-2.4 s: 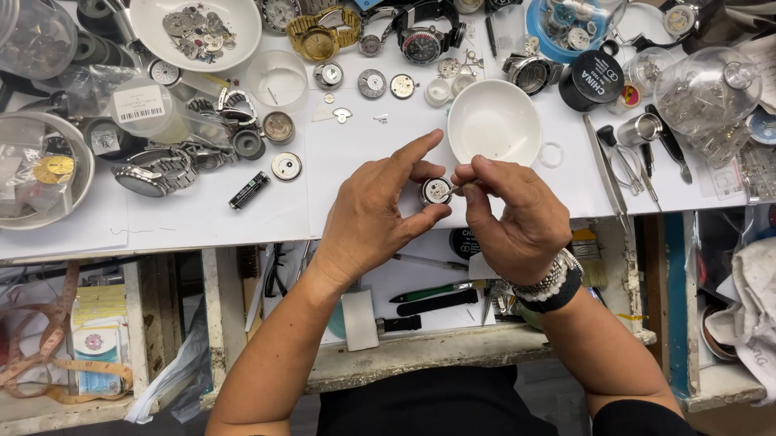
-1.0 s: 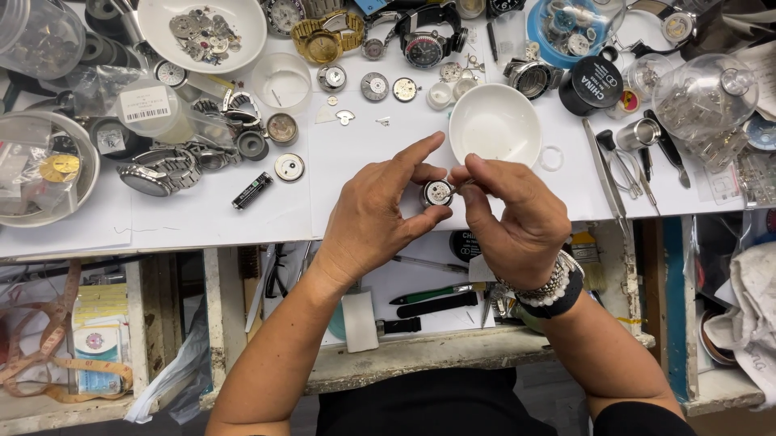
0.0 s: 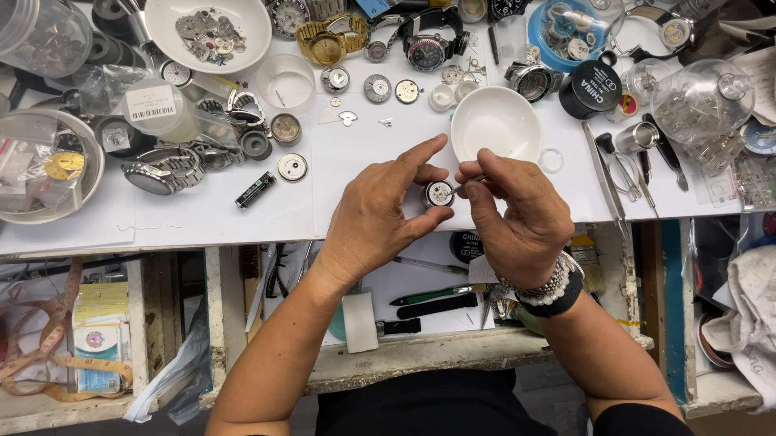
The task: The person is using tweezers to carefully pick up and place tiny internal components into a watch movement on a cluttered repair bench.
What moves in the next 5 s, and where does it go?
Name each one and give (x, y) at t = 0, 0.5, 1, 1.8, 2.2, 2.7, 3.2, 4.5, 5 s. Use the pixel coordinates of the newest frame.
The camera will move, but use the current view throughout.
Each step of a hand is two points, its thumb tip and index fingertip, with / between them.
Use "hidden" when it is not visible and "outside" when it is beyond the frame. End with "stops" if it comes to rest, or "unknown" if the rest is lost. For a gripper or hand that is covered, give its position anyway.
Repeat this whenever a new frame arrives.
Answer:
small red-tipped screwdriver: (464, 184) (459, 186) (456, 188) (450, 182) (453, 185) (451, 184) (454, 184) (587, 150) (587, 150)
right hand: (472, 186)/(484, 155) (465, 187)/(476, 160) (463, 189)/(473, 163) (456, 188)/(466, 166) (457, 185)/(465, 158) (453, 185)/(463, 158) (458, 185)/(467, 154) (608, 154)/(620, 129) (619, 176)/(625, 149)

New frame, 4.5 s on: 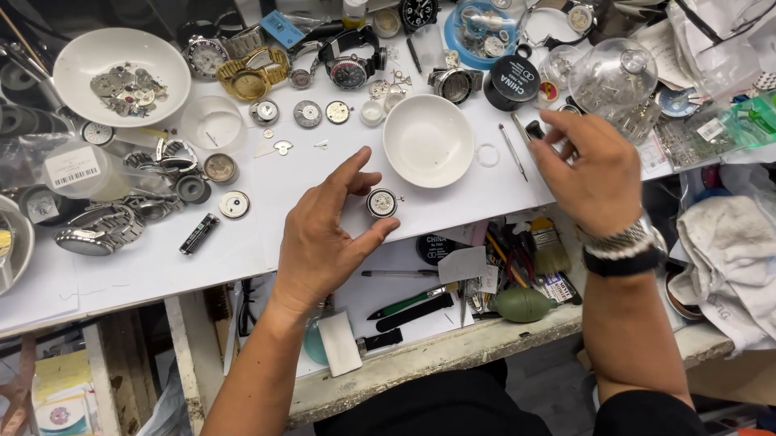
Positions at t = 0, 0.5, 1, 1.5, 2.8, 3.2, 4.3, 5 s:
steel tweezers: (521, 130) (521, 130) (564, 134) (502, 234) (512, 177) (511, 177) (504, 186) (554, 158)
right hand: (535, 141)/(541, 117) (551, 159)/(552, 134) (568, 144)/(579, 116) (479, 234)/(477, 217) (485, 174)/(485, 160) (484, 171)/(487, 156) (477, 180)/(475, 167) (543, 151)/(525, 137)

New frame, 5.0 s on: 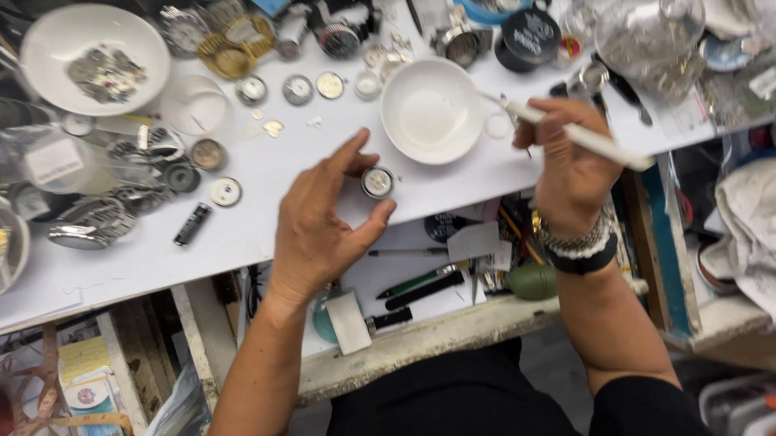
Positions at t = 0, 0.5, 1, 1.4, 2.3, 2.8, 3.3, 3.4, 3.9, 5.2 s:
steel tweezers: (570, 131) (527, 123) (514, 115) stops
near-empty white bowl: (432, 110) (432, 110) (432, 110) (444, 126) (452, 146) (452, 151) (444, 150) (447, 150) (446, 146) (437, 149)
small piece of white tissue: hidden hidden (538, 202) (542, 205) (550, 214) (549, 227) (457, 159) (457, 161) (433, 179) hidden
left hand: (392, 204)/(361, 137) (443, 191)/(401, 102) (451, 178)/(431, 65) (465, 191)/(443, 50) (474, 211)/(449, 68) (464, 214)/(440, 68) (461, 217)/(428, 62) (460, 216)/(425, 61) (458, 214)/(421, 61) (456, 210)/(423, 63)
right hand: (557, 123)/(537, 107) (542, 134)/(543, 109) (546, 215)/(564, 212) (530, 193)/(561, 219) (572, 217)/(554, 200) (554, 233)/(551, 221) (462, 156)/(471, 159) (465, 164)/(465, 162) (439, 184)/(438, 180) (424, 148)/(431, 158)

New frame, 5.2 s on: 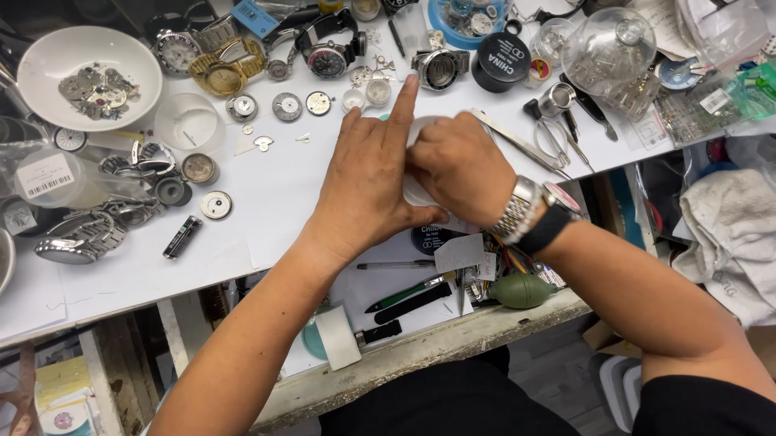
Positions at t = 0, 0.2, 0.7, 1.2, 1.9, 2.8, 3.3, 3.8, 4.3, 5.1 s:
near-empty white bowl: (424, 161) (428, 166) (433, 165) (434, 165) (437, 162) (441, 167) (422, 186) stops
small piece of white tissue: hidden hidden (448, 176) (443, 178) (444, 199) (464, 180) (434, 252) outside hidden hidden
left hand: (444, 218)/(411, 82) (447, 221)/(414, 82) (448, 222)/(413, 85) (447, 224)/(411, 86) (448, 225)/(415, 84) (450, 222)/(420, 84) (425, 275)/(413, 273) outside outside (387, 257)/(335, 189)
right hand: (413, 160)/(419, 170) (414, 156)/(412, 164) (474, 199)/(448, 173) (479, 197)/(443, 178) (470, 194)/(439, 194) (473, 187)/(466, 179) (447, 246)/(451, 221) (348, 296)/(344, 291) (364, 336)/(356, 331) (401, 389)/(396, 377)

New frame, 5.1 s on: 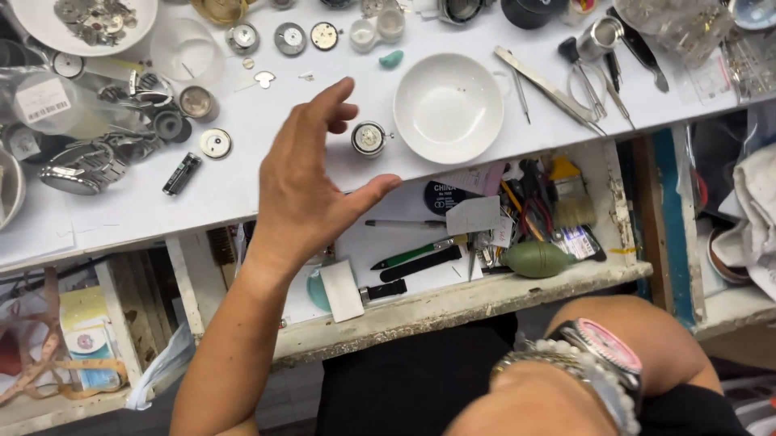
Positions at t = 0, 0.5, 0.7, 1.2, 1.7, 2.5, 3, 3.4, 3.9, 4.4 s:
steel tweezers: (549, 91) (549, 91) (545, 67) (646, 137) (602, 93) (548, 102) (568, 114) (505, 122) (560, 83) (469, 189)
near-empty white bowl: (449, 108) (449, 108) (449, 108) (449, 108) (449, 108) (449, 108) (449, 108) (443, 87) (443, 55) (443, 55)
left hand: (402, 178)/(348, 89) (388, 149)/(352, 64) (385, 150)/(348, 62) (385, 146)/(350, 62) (384, 148)/(351, 65) (382, 149)/(350, 65) (382, 147)/(349, 63) (382, 148)/(350, 66) (382, 151)/(344, 63) (386, 151)/(339, 58)
right hand: (406, 307)/(402, 299) (565, 96)/(573, 64) (574, 85)/(572, 57) (607, 93)/(625, 71) (590, 76)/(563, 70) (536, 97)/(517, 82) (545, 102)/(546, 81) (459, 145)/(479, 111) (528, 89)/(538, 68) (444, 175)/(442, 156)

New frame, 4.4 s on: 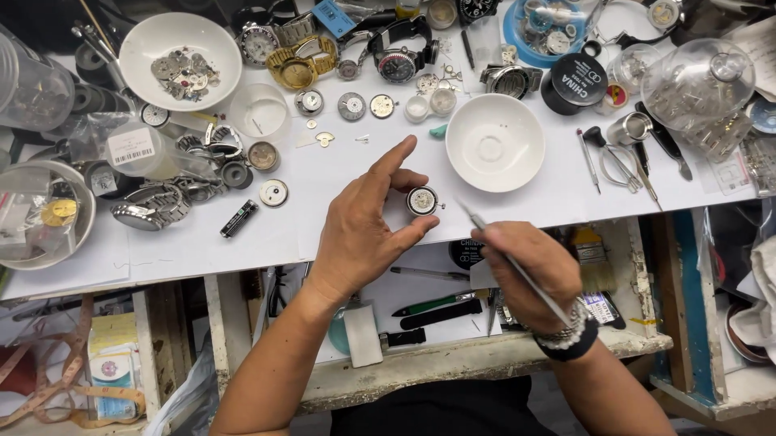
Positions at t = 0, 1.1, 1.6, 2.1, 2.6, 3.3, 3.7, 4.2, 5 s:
steel tweezers: (515, 266) (484, 273) (505, 261) (542, 209) (500, 249) (521, 241) (552, 225) (507, 263) (520, 259)
small round silver movement plate: hidden (422, 201) (448, 181) (484, 141) stops
right hand: (489, 248)/(491, 233) (468, 255)/(455, 244) (482, 237)/(478, 226) (517, 193)/(520, 175) (465, 235)/(468, 219) (484, 224)/(490, 207) (522, 211)/(532, 193) (476, 251)/(476, 235) (484, 243)/(490, 227)

